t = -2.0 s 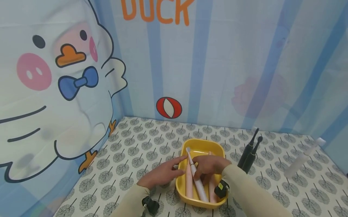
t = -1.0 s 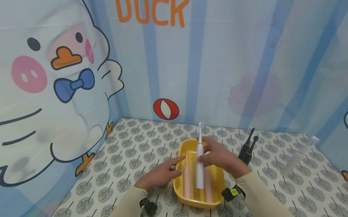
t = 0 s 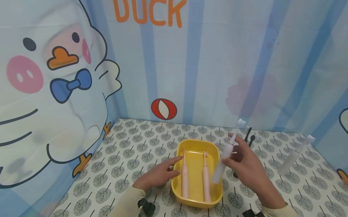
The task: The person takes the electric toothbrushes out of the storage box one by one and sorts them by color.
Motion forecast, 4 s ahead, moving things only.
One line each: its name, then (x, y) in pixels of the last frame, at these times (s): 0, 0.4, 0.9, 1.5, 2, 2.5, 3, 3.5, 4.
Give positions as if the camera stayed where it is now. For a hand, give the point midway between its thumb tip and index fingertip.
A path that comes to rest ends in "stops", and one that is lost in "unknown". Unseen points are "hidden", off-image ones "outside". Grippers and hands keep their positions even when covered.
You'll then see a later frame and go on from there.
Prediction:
white electric toothbrush: (225, 157) (242, 156) (277, 154) (301, 160) (303, 166) (301, 165) (299, 166) (297, 166) (296, 166)
right hand: (220, 144) (236, 143) (271, 142) (294, 153) (300, 156) (298, 158) (296, 160) (293, 160) (292, 160)

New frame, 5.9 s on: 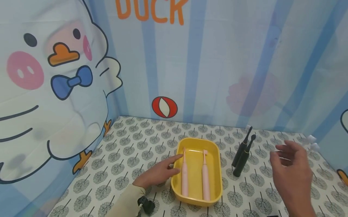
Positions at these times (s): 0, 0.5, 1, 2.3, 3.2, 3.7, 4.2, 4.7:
pink electric toothbrush: (206, 176) (206, 176) (206, 176) (206, 176) (206, 176) (202, 177) (202, 178) (198, 175)
right hand: (272, 142) (239, 140) (215, 140) (203, 149) (197, 158) (195, 158) (195, 158) (192, 156)

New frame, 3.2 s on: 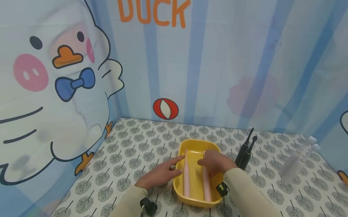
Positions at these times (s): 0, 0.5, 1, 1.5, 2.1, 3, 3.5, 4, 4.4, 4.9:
pink electric toothbrush: (206, 178) (204, 178) (204, 179) (200, 177) (201, 165) (218, 168) (240, 163) (257, 166) (260, 169) (260, 171)
right hand: (198, 159) (196, 159) (196, 159) (194, 157) (197, 143) (217, 143) (239, 143) (256, 150) (258, 155) (258, 159)

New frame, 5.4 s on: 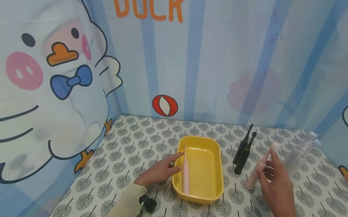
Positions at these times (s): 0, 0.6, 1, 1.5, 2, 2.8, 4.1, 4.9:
right hand: (258, 157) (259, 159) (258, 160) (260, 161) (271, 159) (232, 134) (191, 134) (188, 145)

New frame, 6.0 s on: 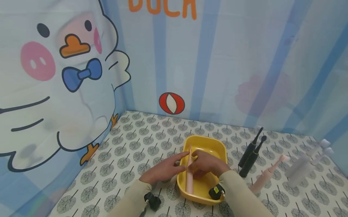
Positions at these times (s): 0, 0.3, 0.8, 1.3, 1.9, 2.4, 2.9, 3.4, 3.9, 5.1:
pink electric toothbrush: (190, 172) (189, 173) (189, 172) (190, 172) (193, 173) (194, 171) (197, 168) (203, 165) (211, 161) (253, 168)
right hand: (188, 158) (188, 159) (187, 161) (187, 160) (189, 160) (191, 155) (193, 150) (199, 147) (208, 144) (248, 156)

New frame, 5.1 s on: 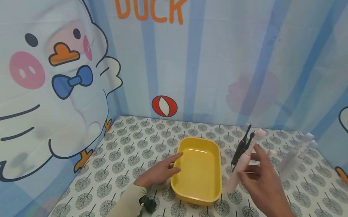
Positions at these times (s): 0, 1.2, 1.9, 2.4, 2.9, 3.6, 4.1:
pink electric toothbrush: (242, 164) (276, 176) (271, 176) (269, 176) (268, 176) stops
right hand: (238, 153) (271, 165) (266, 166) (263, 168) (261, 168) (256, 172) (261, 169)

